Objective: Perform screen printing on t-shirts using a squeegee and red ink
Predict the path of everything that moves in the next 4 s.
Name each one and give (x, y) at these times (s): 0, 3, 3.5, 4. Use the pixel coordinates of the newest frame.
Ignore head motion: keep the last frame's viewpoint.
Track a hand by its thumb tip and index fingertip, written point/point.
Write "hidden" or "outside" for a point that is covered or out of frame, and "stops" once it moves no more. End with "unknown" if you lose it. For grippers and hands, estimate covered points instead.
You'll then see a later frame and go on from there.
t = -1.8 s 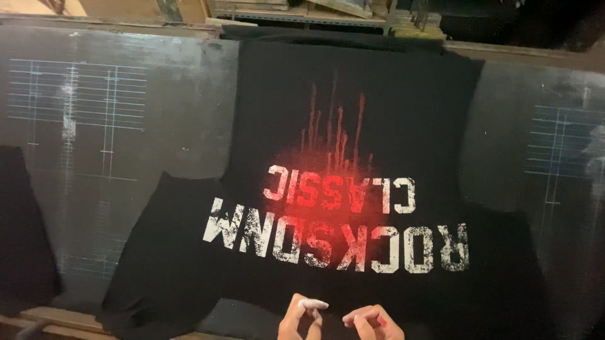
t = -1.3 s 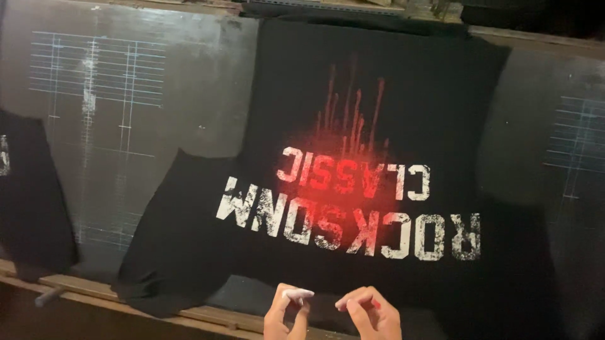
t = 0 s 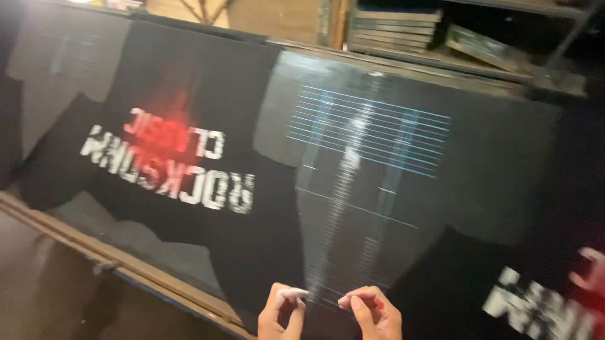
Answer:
left hand: (301, 301)/(310, 302) (190, 257)/(195, 254) (40, 266)/(51, 264) (41, 318)/(51, 312)
right hand: (355, 297)/(346, 302) (244, 272)/(234, 277) (105, 266)/(97, 274) (115, 286)/(106, 302)

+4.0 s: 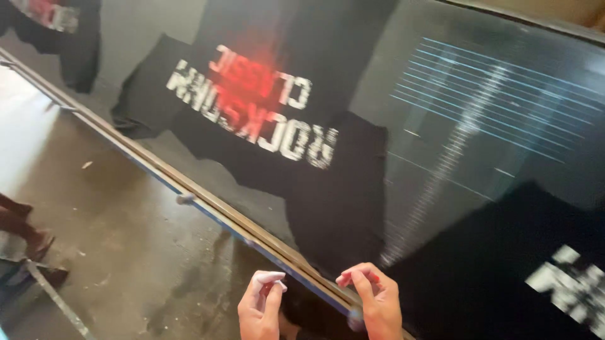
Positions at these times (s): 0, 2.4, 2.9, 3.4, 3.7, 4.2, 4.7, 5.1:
left hand: (277, 283)/(284, 278) (265, 184)/(274, 179) (270, 194)/(288, 191) (303, 248)/(329, 247) (377, 295)/(397, 307) outside (292, 323)/(298, 334) (148, 220)/(151, 234)
right hand: (355, 270)/(342, 283) (242, 158)/(246, 152) (247, 167)/(259, 161) (313, 245)/(329, 230) outside/(416, 339) outside outside (171, 258)/(178, 249)

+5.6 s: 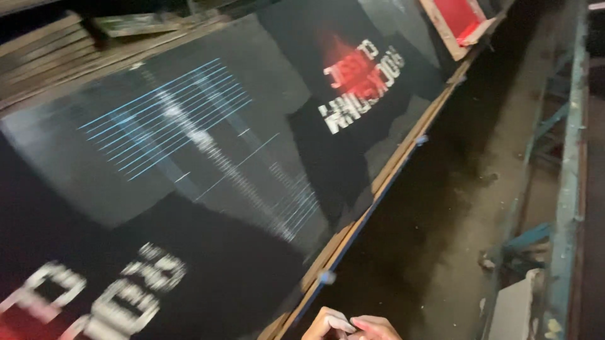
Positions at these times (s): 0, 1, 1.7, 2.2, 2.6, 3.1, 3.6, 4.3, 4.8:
left hand: (355, 332)/(356, 336) (436, 148)/(440, 146) (452, 108)/(454, 103) (450, 84)/(454, 79) (456, 79)/(460, 75) (451, 82)/(455, 78) (420, 131)/(421, 130) (436, 86)/(432, 94) (412, 138)/(414, 133)

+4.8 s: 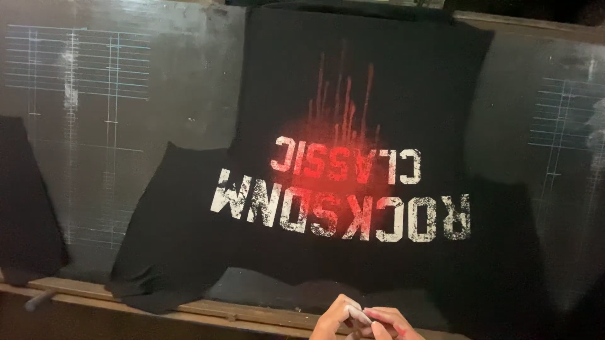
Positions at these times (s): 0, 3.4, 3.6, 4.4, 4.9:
left hand: (361, 329)/(372, 328) outside outside outside outside
right hand: (375, 324)/(366, 313) outside outside outside outside

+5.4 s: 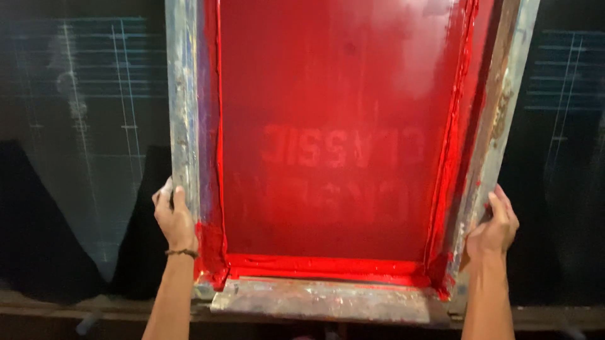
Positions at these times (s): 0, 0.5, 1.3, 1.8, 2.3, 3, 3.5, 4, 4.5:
left hand: (178, 188)/(172, 178) (175, 188)/(169, 179) (178, 188)/(173, 180) (184, 195)/(169, 181) (247, 274)/(245, 265) outside/(115, 336) outside outside outside
right hand: (493, 195)/(495, 184) (495, 201)/(502, 187) (490, 201)/(498, 187) (489, 203)/(499, 191) (395, 264)/(396, 252) (203, 320)/(203, 315) (47, 298)/(42, 301) outside outside

